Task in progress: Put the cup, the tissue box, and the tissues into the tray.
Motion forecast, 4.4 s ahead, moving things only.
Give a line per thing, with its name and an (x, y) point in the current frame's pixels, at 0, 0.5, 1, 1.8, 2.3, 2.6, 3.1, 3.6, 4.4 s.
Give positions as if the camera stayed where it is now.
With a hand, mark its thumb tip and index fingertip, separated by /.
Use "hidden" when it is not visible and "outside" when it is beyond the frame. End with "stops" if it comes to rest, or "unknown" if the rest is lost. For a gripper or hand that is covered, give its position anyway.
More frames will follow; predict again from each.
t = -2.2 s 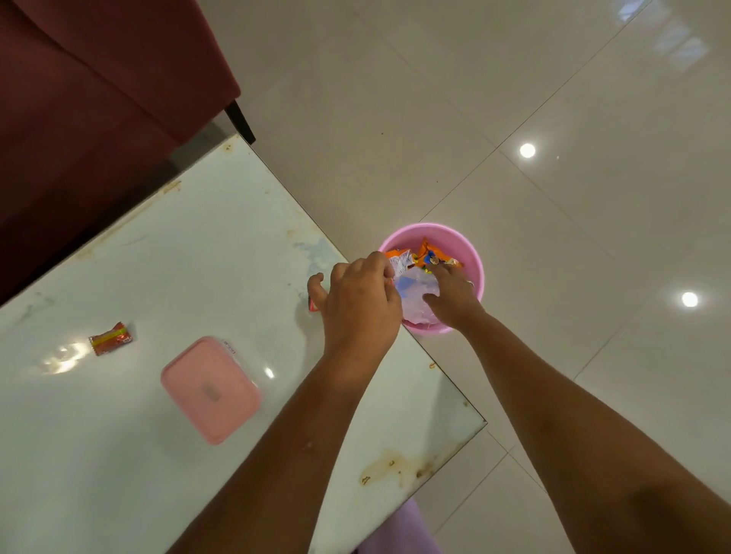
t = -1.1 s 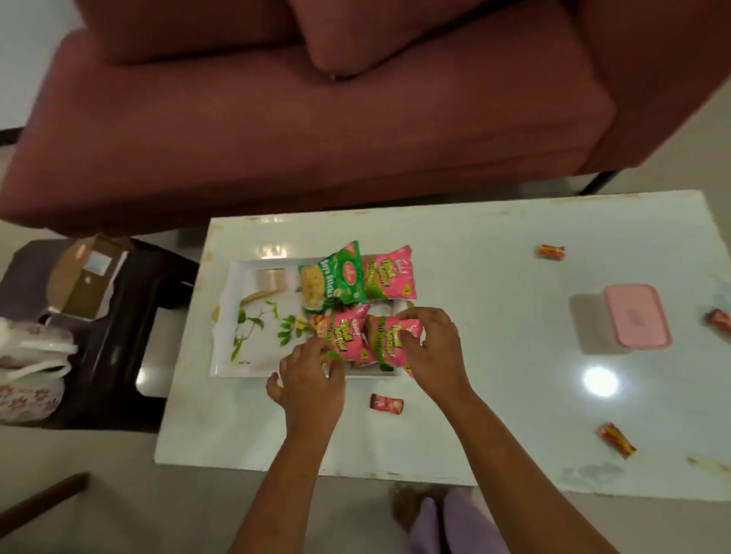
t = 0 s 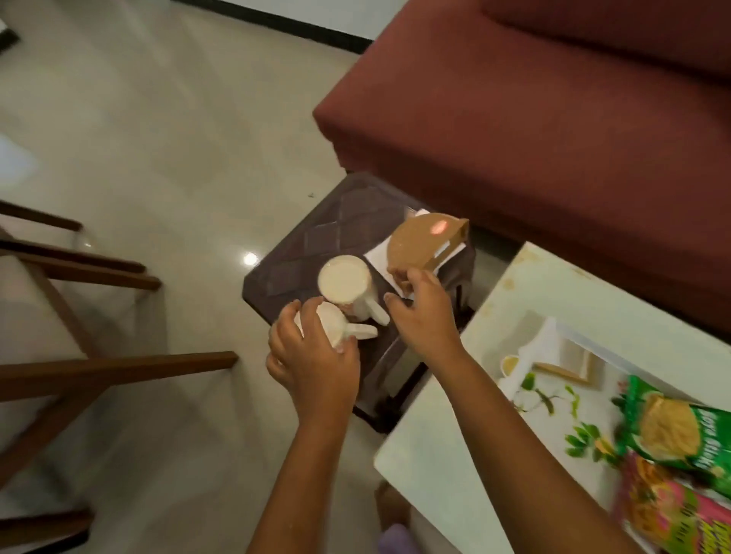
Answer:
white mug with red flowers: (324, 326) (334, 329) (371, 336) (564, 432) (603, 452) (610, 450) (619, 455) (608, 463) (608, 463)
white mug with red flowers: (347, 283) (341, 290) (412, 294) (598, 378) (608, 392) (613, 394) (617, 396) (628, 393) (628, 393)
left hand: (353, 338)/(315, 299) (356, 343)/(312, 299) (406, 363)/(369, 305) (582, 471)/(563, 398) (632, 491)/(588, 413) (651, 497)/(588, 415) (663, 501)/(593, 422) (599, 423)/(551, 374) (418, 273)/(403, 246)
right hand: (379, 290)/(380, 263) (346, 312)/(315, 272) (427, 331)/(416, 260) (611, 415)/(604, 352) (633, 429)/(606, 363) (630, 433)/(605, 364) (629, 433)/(609, 364) (636, 406)/(624, 334) (416, 249)/(457, 220)

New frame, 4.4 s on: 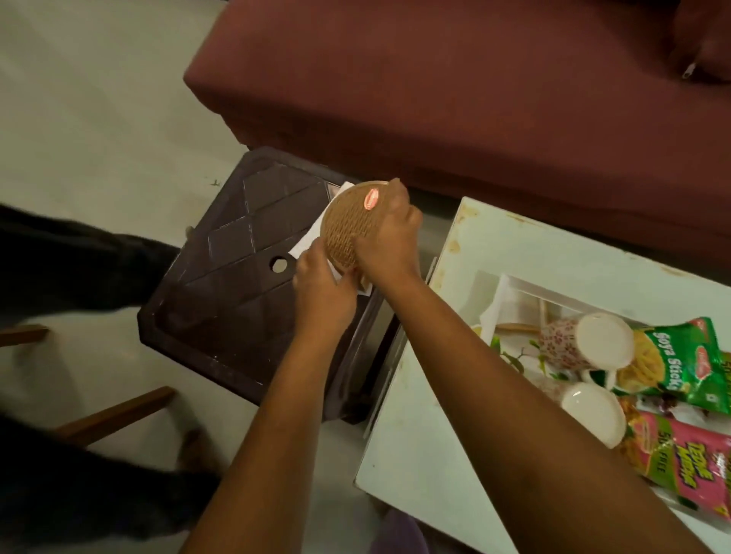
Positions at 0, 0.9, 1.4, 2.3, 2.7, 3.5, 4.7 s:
brown tissue holder: (356, 222) (534, 330) (530, 337) (520, 357) (520, 357) (520, 357) (506, 328)
white tissues: (314, 236) (314, 236) (314, 236) (314, 236) (314, 236) (369, 243) (523, 318)
left hand: (358, 263)/(333, 233) (544, 382)/(549, 382) (515, 383)/(521, 370) (376, 289)/(376, 272) (353, 247)/(327, 222) (355, 244)/(346, 232) (534, 346)/(528, 340)
right hand: (350, 234)/(389, 190) (552, 353)/(545, 338) (526, 363)/(554, 333) (417, 276)/(423, 251) (367, 257)/(380, 228) (383, 243)/(414, 219) (555, 358)/(550, 337)

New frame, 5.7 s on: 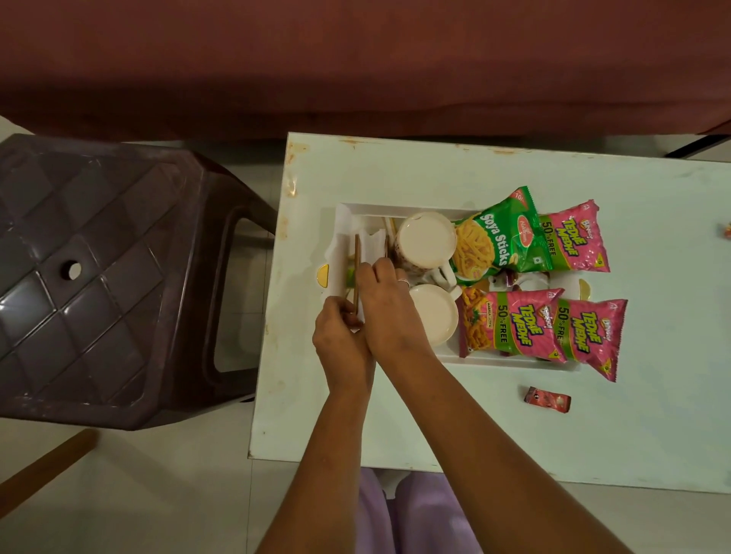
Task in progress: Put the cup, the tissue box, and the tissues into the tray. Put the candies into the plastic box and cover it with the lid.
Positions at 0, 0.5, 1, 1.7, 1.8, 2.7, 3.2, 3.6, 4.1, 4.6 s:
brown tissue holder: (359, 268) (547, 276) stops
white tissues: (372, 249) (568, 276) stops
white serving tray: (457, 286) (457, 286) (453, 288) (524, 294) (557, 291) (622, 296) stops
left hand: (341, 303)/(362, 312) (341, 302)/(313, 299) (342, 270)/(318, 288) (437, 263)/(394, 287) (472, 259)/(422, 282) (552, 269)/(493, 289) (533, 296)/(487, 289) (634, 331)/(605, 292) outside outside
right hand: (370, 297)/(362, 269) (478, 260)/(485, 241) (576, 292)/(584, 291) (639, 295)/(654, 295) (666, 299)/(683, 302) outside outside outside outside outside

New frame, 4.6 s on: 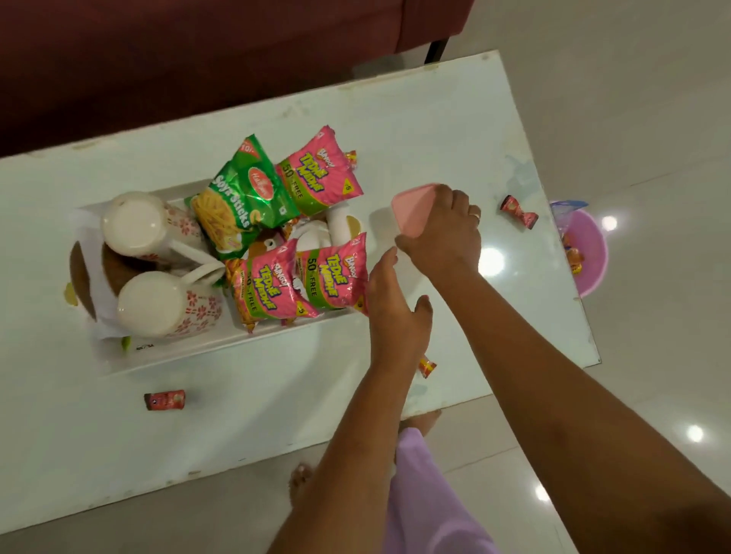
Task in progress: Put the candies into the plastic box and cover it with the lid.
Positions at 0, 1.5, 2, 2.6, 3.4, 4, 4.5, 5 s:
pink lid: (418, 210) (466, 161) (474, 173) stops
red wrapped candy: (519, 212) (519, 212) (502, 225) (443, 239) (415, 251) stops
red wrapped candy: (166, 400) (166, 400) (166, 400) (166, 400) (166, 400) (168, 403) (174, 392) (264, 232)
orange wrapped candy: (426, 367) (426, 367) (422, 355) (418, 343) (398, 247) (431, 230) stops
left hand: (428, 295)/(396, 246) (452, 260)/(382, 215) (446, 306)/(398, 262) (421, 345)/(420, 330) (388, 259)/(391, 251) (168, 418)/(157, 397) (174, 402)/(169, 391) (257, 236)/(239, 214)
right hand: (398, 239)/(441, 195) (454, 183)/(477, 154) (519, 231)/(514, 221) (433, 241)/(444, 227) (444, 236)/(435, 226) (200, 376)/(185, 376) (210, 336)/(193, 333) (376, 155)/(363, 148)

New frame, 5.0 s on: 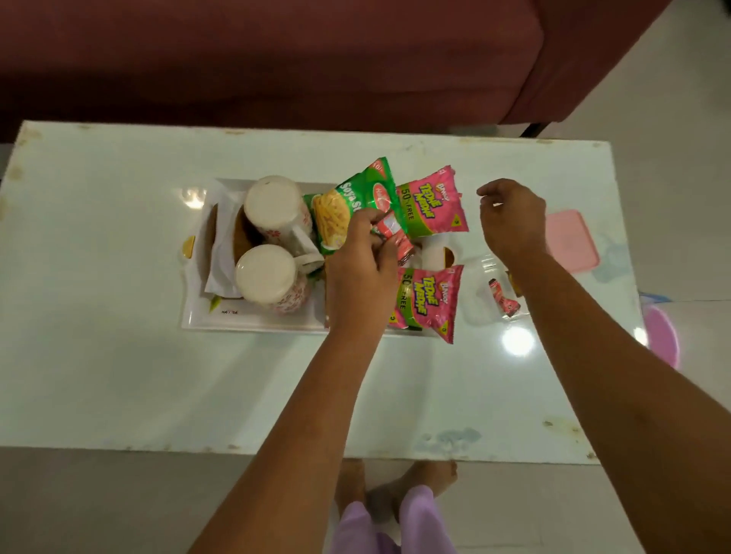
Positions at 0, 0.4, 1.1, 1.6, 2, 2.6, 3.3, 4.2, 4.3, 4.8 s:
pink lid: (570, 241) (570, 241) (570, 241) (570, 241) (570, 241) (570, 241) (563, 227) (509, 283) stops
red wrapped candy: (394, 235) (456, 231) (460, 229) (485, 258) (516, 278) (520, 291) (520, 291) hidden hidden hidden
orange wrapped candy: hidden (459, 194) (472, 189) (525, 274) hidden hidden hidden hidden hidden hidden
left hand: (393, 236)/(382, 214) (449, 220)/(454, 212) (463, 231)/(467, 218) (490, 271)/(478, 242) (502, 290)/(505, 275) (509, 318)/(487, 269) (503, 308)/(485, 252) (495, 292)/(486, 270) (493, 294)/(485, 266) (489, 293)/(481, 256)
right hand: (496, 199)/(483, 191) (455, 217)/(452, 180) (476, 193)/(479, 184) (523, 271)/(522, 267) (529, 277)/(524, 259) (543, 279)/(564, 263) (538, 246)/(572, 228) (512, 285)/(537, 265) (534, 279)/(537, 260) (533, 254)/(523, 246)

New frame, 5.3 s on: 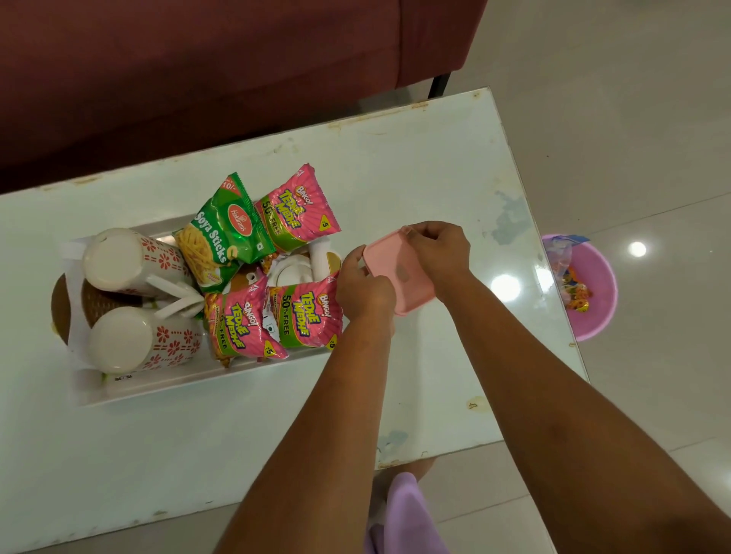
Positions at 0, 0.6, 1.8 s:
pink lid: (400, 271) (401, 272) (373, 267)
clear plastic box: (396, 278) (398, 278) (374, 271)
left hand: (378, 287)/(366, 250) (393, 307)/(384, 292) (392, 312)/(345, 277)
right hand: (406, 227)/(404, 234) (432, 275)/(430, 269) (404, 269)/(417, 269)

